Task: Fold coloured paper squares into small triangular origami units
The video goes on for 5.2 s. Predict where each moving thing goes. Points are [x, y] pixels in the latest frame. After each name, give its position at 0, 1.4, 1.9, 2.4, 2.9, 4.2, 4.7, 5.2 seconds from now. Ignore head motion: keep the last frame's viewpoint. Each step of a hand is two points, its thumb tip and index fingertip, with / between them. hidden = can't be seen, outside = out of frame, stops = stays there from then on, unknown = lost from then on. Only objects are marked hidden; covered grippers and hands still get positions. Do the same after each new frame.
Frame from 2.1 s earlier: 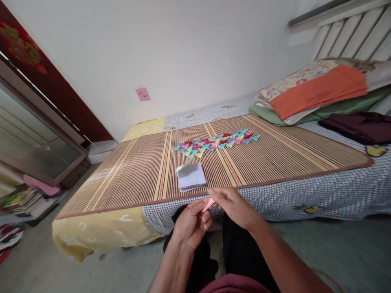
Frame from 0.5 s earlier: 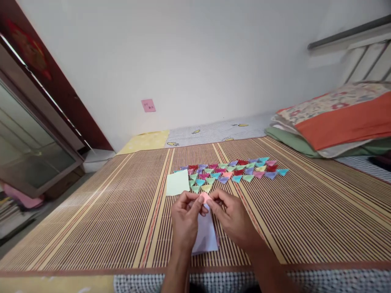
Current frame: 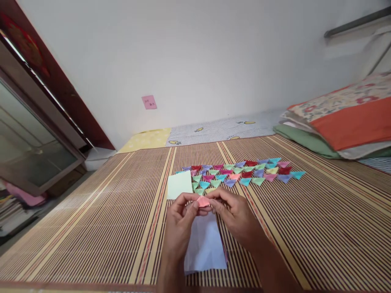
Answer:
pink origami paper: [203, 202] [207, 204] [209, 202] [211, 201] [214, 203] [208, 205] [211, 211] [211, 211]
left hand: [200, 200]/[202, 201] [206, 201]/[208, 205] [208, 201]/[211, 202] [208, 202]/[212, 203] [212, 204]/[216, 205] [210, 207]/[217, 201] [212, 208]/[215, 206] [208, 207]/[215, 207]
right hand: [210, 198]/[206, 204] [219, 199]/[210, 203] [216, 201]/[214, 197] [219, 200]/[212, 193] [223, 197]/[217, 202] [215, 202]/[213, 211] [214, 201]/[214, 212] [214, 203]/[214, 215]

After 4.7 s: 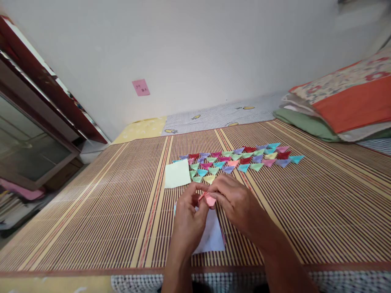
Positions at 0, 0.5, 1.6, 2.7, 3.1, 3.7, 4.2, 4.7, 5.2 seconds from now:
left hand: [209, 195]/[213, 194] [205, 194]/[212, 194] [199, 192]/[202, 184] [205, 198]/[208, 203] [206, 194]/[207, 199] [208, 192]/[213, 198] [206, 191]/[211, 197] [205, 191]/[211, 191] [202, 191]/[208, 195]
right hand: [211, 188]/[212, 200] [211, 190]/[211, 202] [203, 196]/[199, 198] [206, 196]/[209, 203] [215, 191]/[213, 195] [211, 190]/[211, 198] [219, 187]/[216, 192] [218, 191]/[209, 196] [210, 192]/[209, 198]

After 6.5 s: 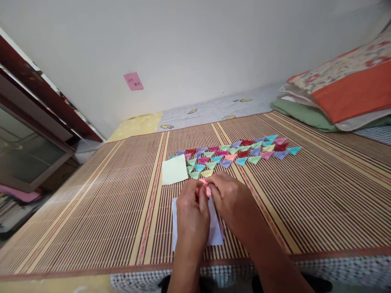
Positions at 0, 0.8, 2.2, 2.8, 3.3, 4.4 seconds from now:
pink origami paper: [206, 187] [200, 184] [201, 193] [200, 195] [202, 192] [203, 183]
right hand: [210, 184]/[205, 187] [203, 189]/[199, 188] [208, 186]/[203, 193] [204, 191]/[201, 199] [206, 188]/[206, 198] [211, 180]/[204, 166]

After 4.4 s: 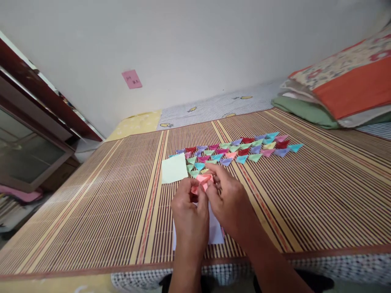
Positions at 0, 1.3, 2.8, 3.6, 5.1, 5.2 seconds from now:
pink origami paper: [202, 182] [197, 183] [199, 188] [197, 187] [204, 194] [204, 194]
left hand: [202, 184]/[206, 190] [201, 186]/[199, 185] [199, 185]/[202, 183] [198, 183]/[195, 176] [207, 187]/[203, 190] [208, 187]/[204, 190]
right hand: [210, 179]/[203, 165] [205, 183]/[200, 170] [209, 180]/[200, 172] [206, 183]/[203, 190] [206, 185]/[207, 195] [207, 187]/[208, 197]

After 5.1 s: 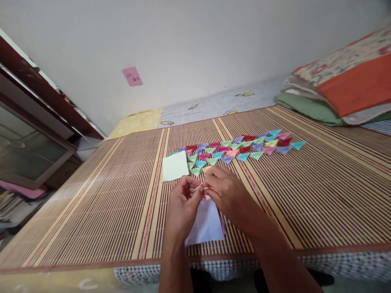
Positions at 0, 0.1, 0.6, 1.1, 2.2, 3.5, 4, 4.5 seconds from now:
pink origami paper: [204, 191] [204, 191] [203, 186] [202, 186] [209, 216] [220, 168] stops
left hand: [207, 184]/[203, 187] [208, 184]/[204, 187] [201, 173]/[212, 172] [197, 171]/[203, 175] [206, 198]/[216, 202] [162, 214]/[164, 209] [177, 178]/[175, 171] unknown
right hand: [207, 183]/[207, 192] [207, 184]/[209, 194] [206, 178]/[202, 184] [204, 178]/[198, 183] [208, 201]/[209, 210] [217, 166]/[217, 159] [254, 216]/[250, 210] [234, 215]/[228, 214]

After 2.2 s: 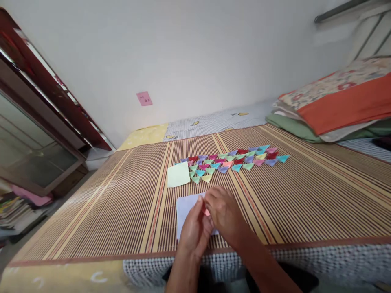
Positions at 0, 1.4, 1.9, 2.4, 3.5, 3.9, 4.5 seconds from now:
pink origami paper: [206, 211] [218, 177] stops
pale green paper square: [178, 174] [178, 174] [179, 174] hidden [200, 214] stops
left hand: [204, 195]/[212, 200] [168, 214]/[169, 210] [181, 186]/[179, 180] unknown
right hand: [206, 201]/[207, 209] [216, 175]/[216, 170] [247, 218]/[243, 213] [228, 216]/[224, 216] [270, 215]/[276, 182] [245, 207]/[239, 182] [277, 142]/[280, 139]

